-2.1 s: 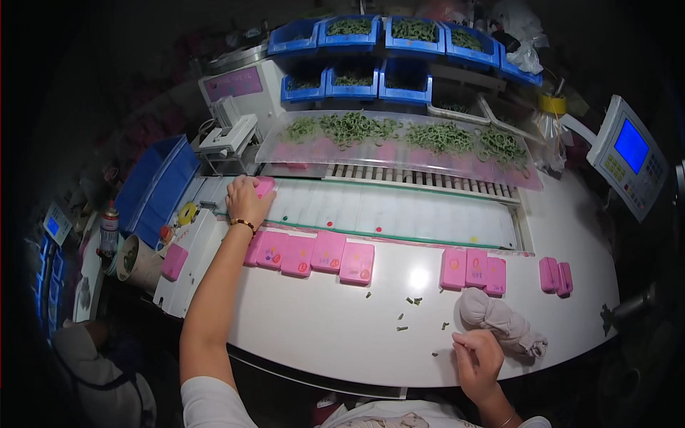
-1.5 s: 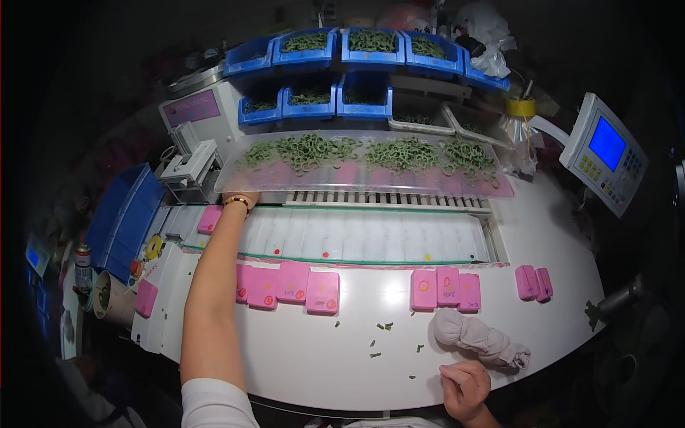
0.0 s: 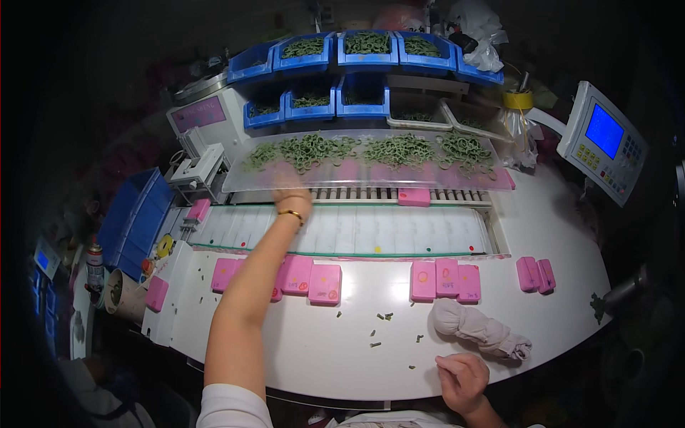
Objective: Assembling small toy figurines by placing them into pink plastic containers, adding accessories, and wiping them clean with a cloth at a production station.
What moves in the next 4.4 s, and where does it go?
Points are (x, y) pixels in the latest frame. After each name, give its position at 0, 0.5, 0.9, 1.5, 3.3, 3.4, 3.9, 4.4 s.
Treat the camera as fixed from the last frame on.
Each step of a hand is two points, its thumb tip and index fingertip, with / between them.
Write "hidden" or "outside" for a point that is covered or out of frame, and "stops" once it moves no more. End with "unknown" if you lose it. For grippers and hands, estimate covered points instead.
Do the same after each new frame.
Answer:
pink rubber mold with colored cavity: (325, 284) (325, 284) (325, 284) (325, 284) (380, 287) (380, 287) (390, 292) (381, 281)
pink rubber mold: hidden hidden (354, 195) (373, 122) stops
green molded ring piece: hidden hidden hidden hidden (383, 284) (383, 284) (382, 275) (376, 265)
left hand: (298, 178)/(290, 166) (267, 179)/(257, 180) (336, 206)/(332, 189) (370, 219)/(363, 195) (377, 271)/(381, 276) (377, 270)/(382, 276) (377, 251)/(389, 266) (350, 216)/(388, 251)
right hand: (442, 366)/(440, 362) (443, 365)/(443, 360) (448, 360)/(449, 356) (446, 347)/(446, 340) (395, 309)/(378, 306) (396, 310)/(378, 306) (409, 331)/(392, 317) (402, 328)/(394, 338)

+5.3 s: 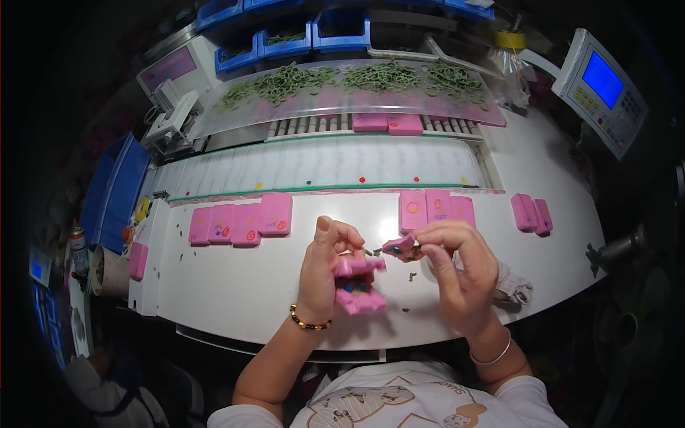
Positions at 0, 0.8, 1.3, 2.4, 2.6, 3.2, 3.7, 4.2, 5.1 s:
pink rubber mold with colored cavity: (358, 285) (366, 299) (374, 308) (374, 310) (380, 314) (357, 310) (372, 305) (374, 301) (283, 61)
pink two-ring mold insert: (400, 247) (373, 256) (375, 261) (377, 272) (384, 270) (382, 297) stops
green molded ring piece: (400, 251) (375, 249) hidden (383, 267) (393, 261) (405, 249) (389, 260) (386, 275) (281, 11)
left hand: (323, 219)/(356, 240) (356, 251)/(356, 246) (373, 265)/(369, 260) (364, 260)/(369, 257) (373, 268)/(374, 262) (373, 278)/(371, 256) (379, 269)/(377, 266) (380, 280)/(375, 273) (292, 23)/(304, 46)
right hand: (422, 249)/(423, 242) (413, 254)/(414, 242) (379, 281)/(386, 263) (399, 258)/(393, 261) (407, 251)/(401, 257) (418, 242)/(412, 238) (399, 266)/(394, 249) (403, 280)/(405, 274) (413, 276)/(415, 279)

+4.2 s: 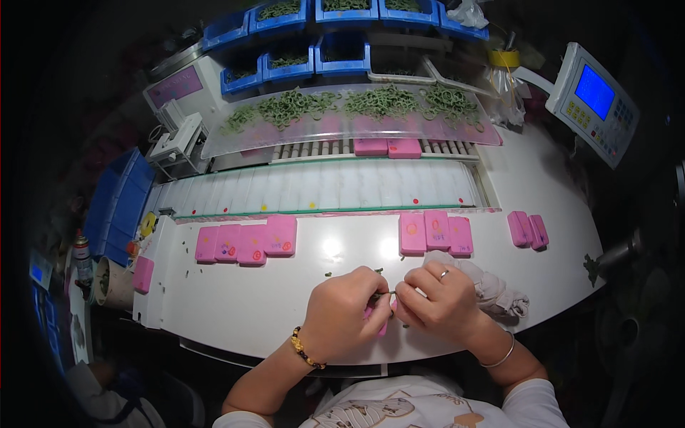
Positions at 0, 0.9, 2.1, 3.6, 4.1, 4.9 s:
pink rubber mold with colored cavity: (378, 318) (292, 86) (374, 276) (372, 291) (372, 296) (358, 285)
twisted white cloth pouch: (485, 287) (485, 287) (485, 287) (485, 287) (463, 282) (414, 286)
green molded ring piece: (390, 293) (292, 42) hidden hidden hidden hidden
left hand: (384, 297)/(380, 291) (303, 55)/(314, 77) (345, 231)/(400, 246) (342, 246)/(388, 252) (345, 257)/(383, 267) (324, 250)/(364, 242)
right hand: (405, 298)/(408, 292) (415, 293)/(417, 297) (392, 324)/(376, 307) (373, 317)/(383, 259) (455, 291)/(435, 264) (409, 327)/(380, 303)

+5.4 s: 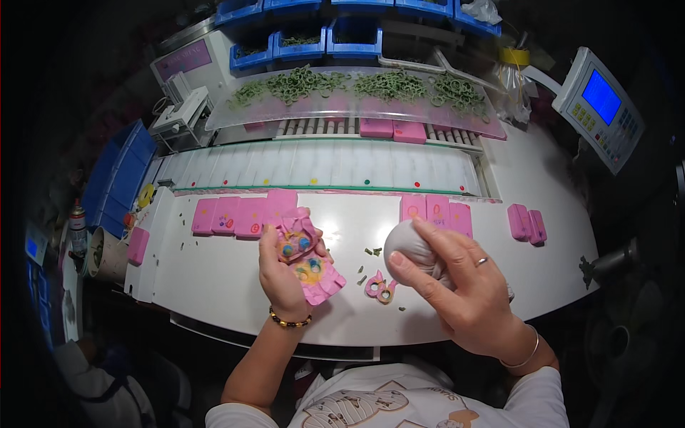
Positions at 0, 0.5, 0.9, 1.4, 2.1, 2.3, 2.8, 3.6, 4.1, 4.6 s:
pink rubber mold with colored cavity: (307, 257) (308, 269) (323, 268) (340, 268) (356, 277) (369, 279) (384, 285) (387, 296) (395, 299) (412, 292)
twisted white cloth pouch: (430, 260) (451, 272) (477, 263) stops
pink two-ring mold insert: (380, 288) (380, 288) (381, 284) (437, 234) (445, 250) (455, 241) (386, 266) (389, 282) hidden hidden
left hand: (267, 226)/(308, 217) (271, 234)/(309, 228) (283, 230)/(326, 235) (302, 230)/(343, 231) (331, 234)/(375, 241) (343, 237)/(386, 244) (354, 246)/(387, 248) (375, 252)/(402, 271) (381, 266)/(394, 277) (399, 273)/(400, 274)
right hand: (423, 295)/(394, 264) (430, 290)/(411, 270) (389, 301)/(382, 280) (448, 265)/(445, 247) (452, 264)/(459, 255) (462, 247)/(466, 235) (393, 281)/(394, 270) (398, 279)/(395, 263) (386, 286)/(392, 276) (398, 288)/(406, 274)

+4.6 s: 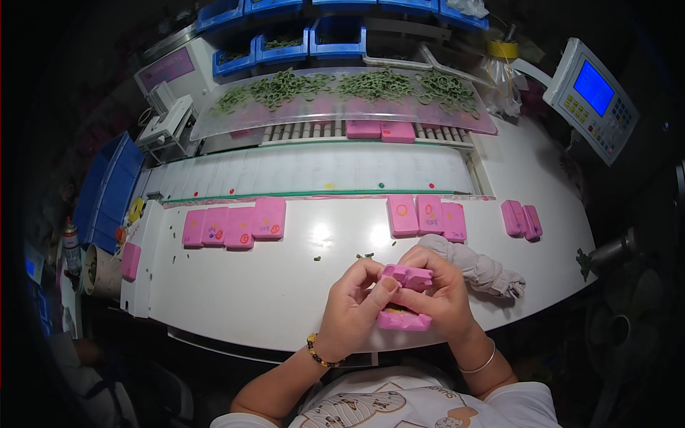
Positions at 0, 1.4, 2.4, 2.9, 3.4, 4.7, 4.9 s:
pink rubber mold with colored cavity: (405, 297) (407, 289) (384, 294) (378, 295) (382, 299) (390, 296) (392, 297)
pink two-ring mold insert: hidden (393, 294) (385, 283) (378, 285) (378, 286) (385, 283) (382, 288)
left hand: (389, 279)/(392, 280) (376, 293)/(386, 280) (366, 277)/(370, 269) (379, 289)/(379, 268) (380, 288)/(378, 265) (385, 294)/(369, 246) (384, 294)/(371, 254)
right hand: (390, 295)/(398, 279) (400, 282)/(397, 271) (381, 294)/(385, 270) (384, 296)/(386, 267) (392, 277)/(390, 267) (394, 276)/(386, 264) (387, 283)/(384, 267)

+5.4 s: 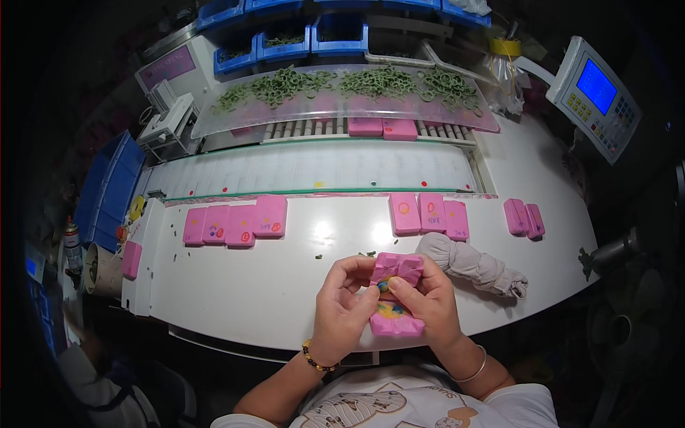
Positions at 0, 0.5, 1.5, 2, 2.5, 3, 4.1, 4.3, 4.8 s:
pink rubber mold with colored cavity: (397, 294) (382, 302) (380, 293) (383, 294) (386, 293) (383, 280) (237, 156) (210, 161) (210, 161)
pink rubber mold with red mark: (271, 216) (271, 216) (271, 216) (271, 216) (271, 216) (271, 216) (271, 216) (271, 216) (379, 291)
left hand: (376, 290)/(373, 262) (374, 286)/(371, 275) (378, 290)/(355, 246) (381, 294)/(372, 258) (371, 283)/(377, 267) (367, 275)/(379, 262) (250, 165)/(235, 160) (272, 195)/(257, 162) (373, 311)/(397, 242)
right hand: (393, 282)/(390, 267) (382, 296)/(379, 274) (392, 292)/(386, 267) (389, 297)/(391, 274) (397, 284)/(394, 272) (390, 286)/(398, 265) (393, 288)/(394, 245) (391, 291)/(390, 253) (393, 283)/(379, 253)

